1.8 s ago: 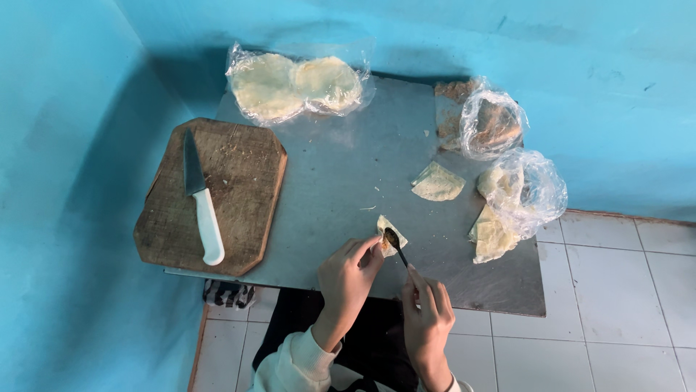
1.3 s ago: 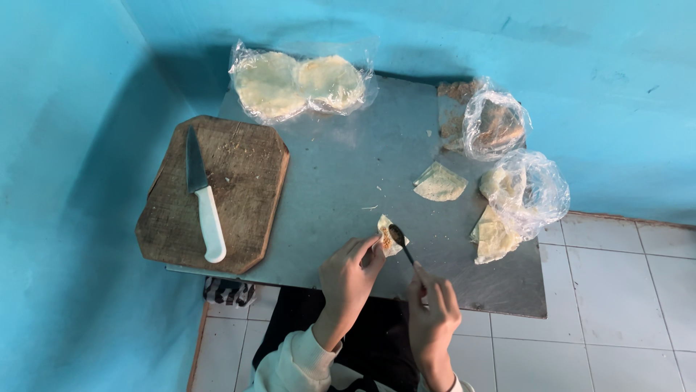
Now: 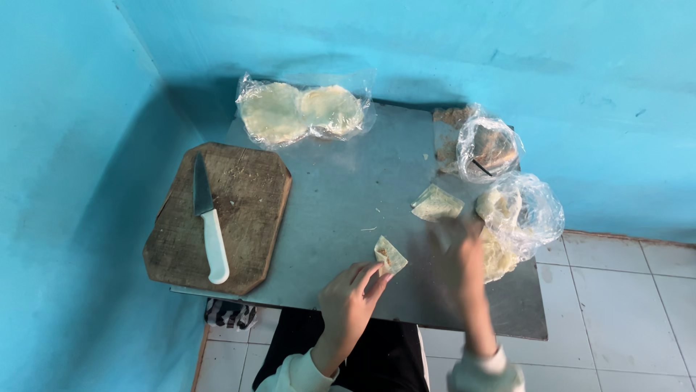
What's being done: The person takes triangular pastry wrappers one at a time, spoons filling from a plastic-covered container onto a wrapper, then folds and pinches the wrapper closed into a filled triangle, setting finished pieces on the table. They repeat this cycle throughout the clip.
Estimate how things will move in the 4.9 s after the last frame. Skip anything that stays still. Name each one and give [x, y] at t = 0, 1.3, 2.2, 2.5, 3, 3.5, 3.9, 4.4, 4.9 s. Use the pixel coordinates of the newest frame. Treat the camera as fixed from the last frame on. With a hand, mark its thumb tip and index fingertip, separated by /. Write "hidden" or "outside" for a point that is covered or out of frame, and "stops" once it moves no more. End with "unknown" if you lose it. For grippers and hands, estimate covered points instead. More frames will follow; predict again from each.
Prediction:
triangular pastry wrapper: [389, 256] [383, 256] [382, 253] [381, 252] [382, 247] stops
left hand: [389, 274]/[377, 265] [372, 278]/[379, 260] [372, 276]/[376, 272] [377, 271]/[377, 266] [386, 265]/[379, 259] [382, 268]/[375, 266] [378, 268]/[376, 261] [376, 270]/[377, 261] [379, 259]/[372, 257]
right hand: [431, 233]/[437, 220] [400, 278]/[400, 254] [393, 280]/[392, 266] [389, 280]/[390, 264] [395, 268]/[391, 253] [392, 267]/[388, 253] [402, 280]/[389, 256] [393, 272]/[388, 258] [392, 266]/[385, 252]

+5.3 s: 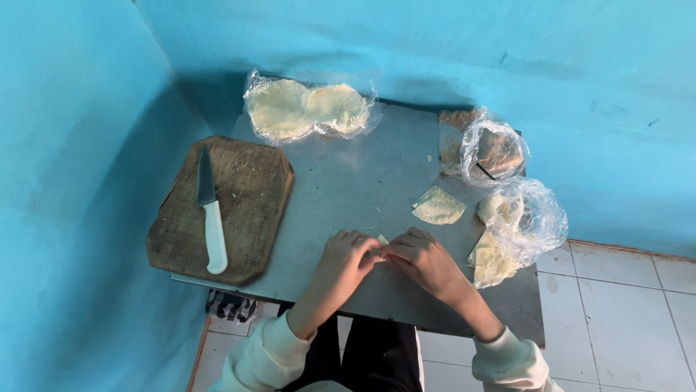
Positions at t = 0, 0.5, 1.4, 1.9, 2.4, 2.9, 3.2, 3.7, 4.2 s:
triangular pastry wrapper: [382, 242] [384, 242] [397, 240] [386, 247] [381, 245] stops
left hand: [374, 259]/[375, 249] [381, 260]/[378, 255] [394, 258]/[393, 248] [381, 265]/[380, 257] [374, 263]/[373, 258] [373, 256]/[371, 250] [372, 261]/[374, 246] [374, 256]/[374, 253] [373, 252]/[372, 248]
right hand: [392, 262]/[384, 251] [395, 257]/[389, 248] [410, 259]/[403, 246] [401, 270]/[394, 254] [392, 266]/[387, 251] [387, 264]/[389, 254] [388, 261]/[389, 252] stops

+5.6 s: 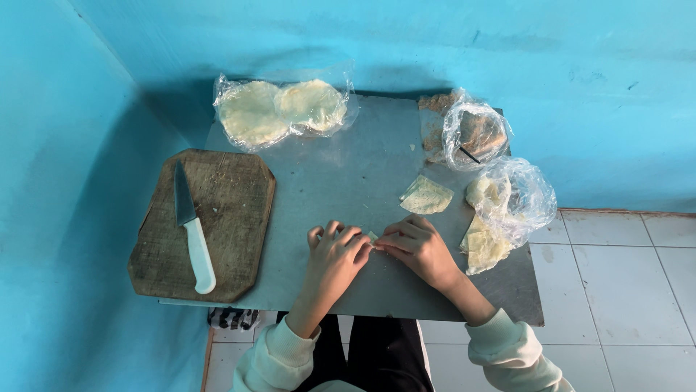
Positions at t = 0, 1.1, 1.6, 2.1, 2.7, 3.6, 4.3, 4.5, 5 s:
triangular pastry wrapper: [372, 238] [375, 237] [372, 236] [372, 232] [371, 232] [369, 227] [469, 359] hidden hidden
left hand: [368, 247]/[364, 242] [369, 243]/[365, 236] [368, 241]/[365, 234] [367, 239]/[367, 235] [364, 237]/[364, 231] [362, 232]/[360, 222] [371, 245]/[365, 232] [370, 248]/[365, 239] [364, 246]/[359, 242]
right hand: [383, 252]/[381, 241] [382, 249]/[380, 232] [382, 245]/[378, 232] [380, 239]/[376, 226] [382, 240]/[379, 227] [381, 237]/[376, 217] [465, 365]/[460, 346] [429, 351]/[431, 355] [399, 263]/[396, 261]

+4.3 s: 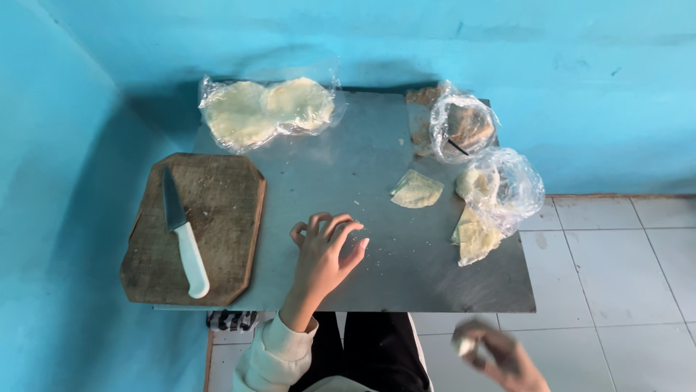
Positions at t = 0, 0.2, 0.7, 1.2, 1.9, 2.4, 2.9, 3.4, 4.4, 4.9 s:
triangular pastry wrapper: [416, 191] [416, 191] [416, 191] [416, 191] [416, 191] [416, 190] [414, 190] [382, 225] [368, 242] [370, 243]
left hand: [365, 241]/[358, 228] [364, 244]/[359, 235] [358, 242]/[352, 238] [359, 247]/[354, 242] [363, 244]/[356, 243] [366, 246]/[358, 246] [365, 246]/[358, 246] [369, 244]/[363, 229] [354, 258]/[350, 240] [351, 259]/[349, 244]
right hand: [462, 353]/[457, 335] [427, 342]/[429, 345] [394, 257]/[391, 255] [422, 334]/[410, 329] [433, 198]/[436, 189] [430, 199]/[436, 185] [431, 185]/[433, 179] [405, 222]/[401, 213] [471, 231]/[472, 208] [513, 219]/[518, 203]

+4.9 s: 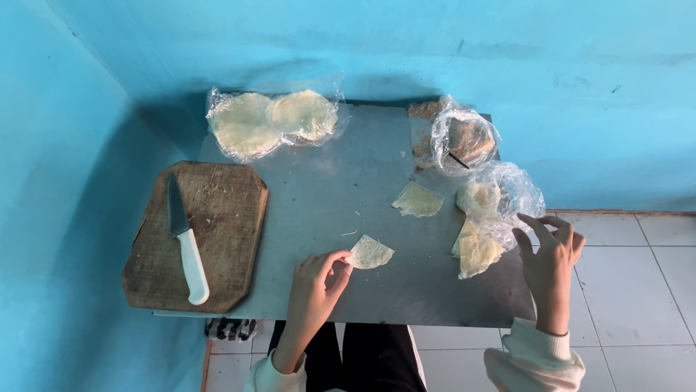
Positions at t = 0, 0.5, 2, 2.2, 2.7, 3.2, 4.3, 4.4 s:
right hand: [515, 234]/[520, 218] [510, 231]/[510, 219] [396, 250]/[371, 236] [398, 256]/[372, 236] [402, 258]/[377, 236] [403, 258]/[372, 236] [467, 164]/[467, 153] [460, 166]/[460, 153]

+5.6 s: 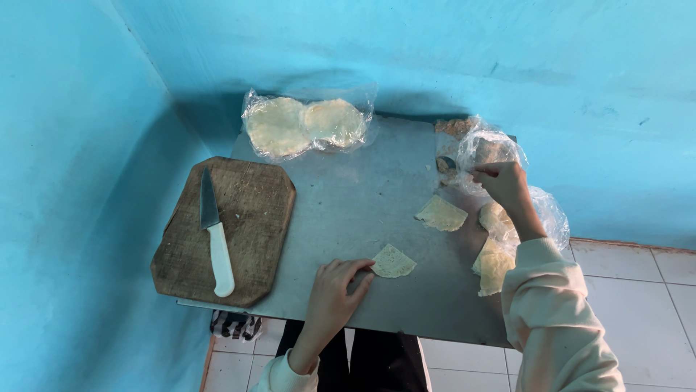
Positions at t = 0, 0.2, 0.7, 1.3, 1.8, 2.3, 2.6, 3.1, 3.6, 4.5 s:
small black spoon: [464, 170] [465, 171] [516, 181] [417, 254] [413, 252] [410, 255] [410, 254] [405, 254] stops
left hand: [372, 277]/[371, 262] [372, 277]/[371, 262] [367, 274]/[370, 258] [377, 270]/[379, 254] [389, 267]/[391, 259] [383, 266]/[385, 257] [380, 266]/[381, 257] [382, 265]/[382, 257] stops
right hand: [471, 170]/[468, 161] [473, 168]/[469, 161] [539, 188]/[533, 181] [439, 248]/[429, 246] [428, 245]/[422, 243] [416, 251]/[413, 249] [415, 248]/[415, 246] [407, 248]/[410, 245] [407, 251]/[408, 247] [404, 255]/[405, 249]

